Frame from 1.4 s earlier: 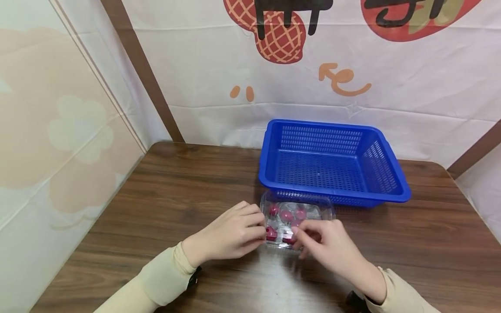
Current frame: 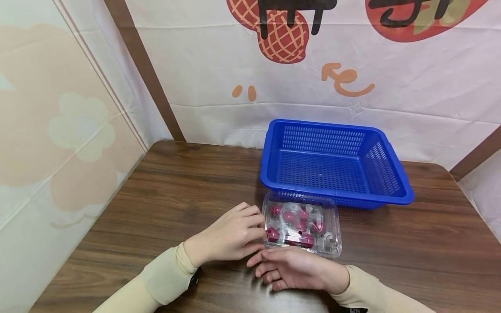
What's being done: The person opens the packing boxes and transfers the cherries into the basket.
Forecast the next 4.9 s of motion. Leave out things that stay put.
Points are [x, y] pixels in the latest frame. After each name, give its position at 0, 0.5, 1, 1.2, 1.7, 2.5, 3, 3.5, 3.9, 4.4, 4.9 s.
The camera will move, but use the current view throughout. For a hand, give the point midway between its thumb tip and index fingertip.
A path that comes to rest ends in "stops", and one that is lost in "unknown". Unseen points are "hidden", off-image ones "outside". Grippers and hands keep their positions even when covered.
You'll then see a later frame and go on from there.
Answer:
left hand: [252, 242] [253, 243] [255, 240] [259, 239] [261, 237] [266, 243] [302, 255] [323, 256] [333, 255] stops
right hand: [245, 259] [252, 250] [257, 247] [257, 247] [258, 247] [267, 256] [296, 270] [320, 269] [333, 256] stops

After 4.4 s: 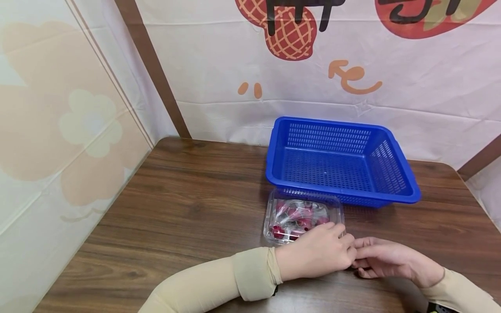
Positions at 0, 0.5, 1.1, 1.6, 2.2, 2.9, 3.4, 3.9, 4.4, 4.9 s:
clear plastic clamshell box: [304, 220] [304, 219] [304, 220] [305, 220] [306, 220] [307, 221] [314, 228] [321, 237] [320, 238] [318, 242]
left hand: [340, 251] [337, 251] [338, 251] [336, 247] [337, 248] [315, 234] [305, 222] [307, 218] [303, 204] [291, 196]
right hand: [340, 252] [337, 253] [336, 252] [337, 252] [336, 252] [337, 245] [343, 242] [348, 249] [355, 250] [353, 244]

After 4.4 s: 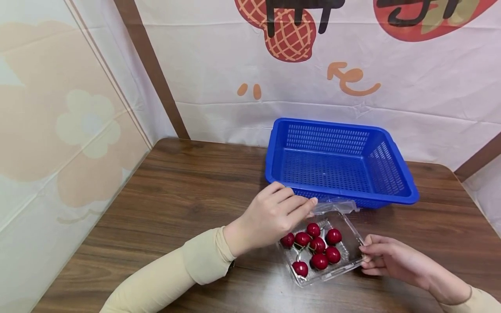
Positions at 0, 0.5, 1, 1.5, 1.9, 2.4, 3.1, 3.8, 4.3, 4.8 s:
clear plastic clamshell box: [319, 239] [318, 243] [315, 244] [311, 244] [306, 244] [298, 242] [293, 240] [293, 236] stops
left hand: [303, 204] [291, 197] [276, 198] [258, 198] [246, 205] [236, 213] [223, 220] [221, 218] [224, 220] [227, 222]
right hand: [355, 250] [352, 245] [351, 237] [348, 233] [347, 230] [343, 226] [337, 217] [338, 211] stops

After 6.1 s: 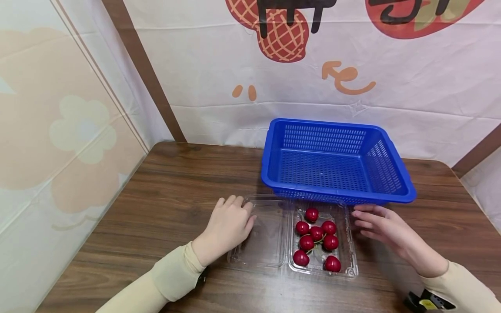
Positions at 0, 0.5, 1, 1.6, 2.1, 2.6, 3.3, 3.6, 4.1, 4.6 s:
left hand: [241, 215] [268, 215] [284, 225] [283, 228] stops
right hand: [345, 210] [351, 215] [344, 214] [335, 210] [320, 211] [313, 214] [306, 215] [303, 215] stops

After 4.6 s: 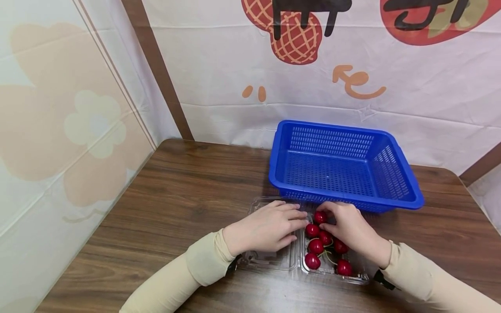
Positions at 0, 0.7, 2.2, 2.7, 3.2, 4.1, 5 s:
red cherry: [320, 217] [325, 217] [335, 181] [333, 167] [333, 155] [318, 144] [306, 143]
right hand: [308, 218] [312, 218] [322, 184] [320, 170] [320, 157] [305, 145] [296, 145]

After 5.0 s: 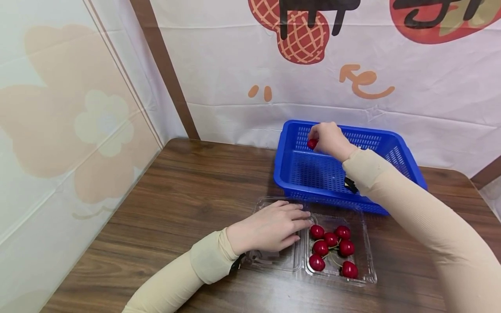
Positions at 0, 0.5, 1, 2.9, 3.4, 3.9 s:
red cherry: [312, 143] [306, 149] [304, 153] [294, 167] stops
right hand: [302, 146] [295, 152] [293, 155] [283, 168] stops

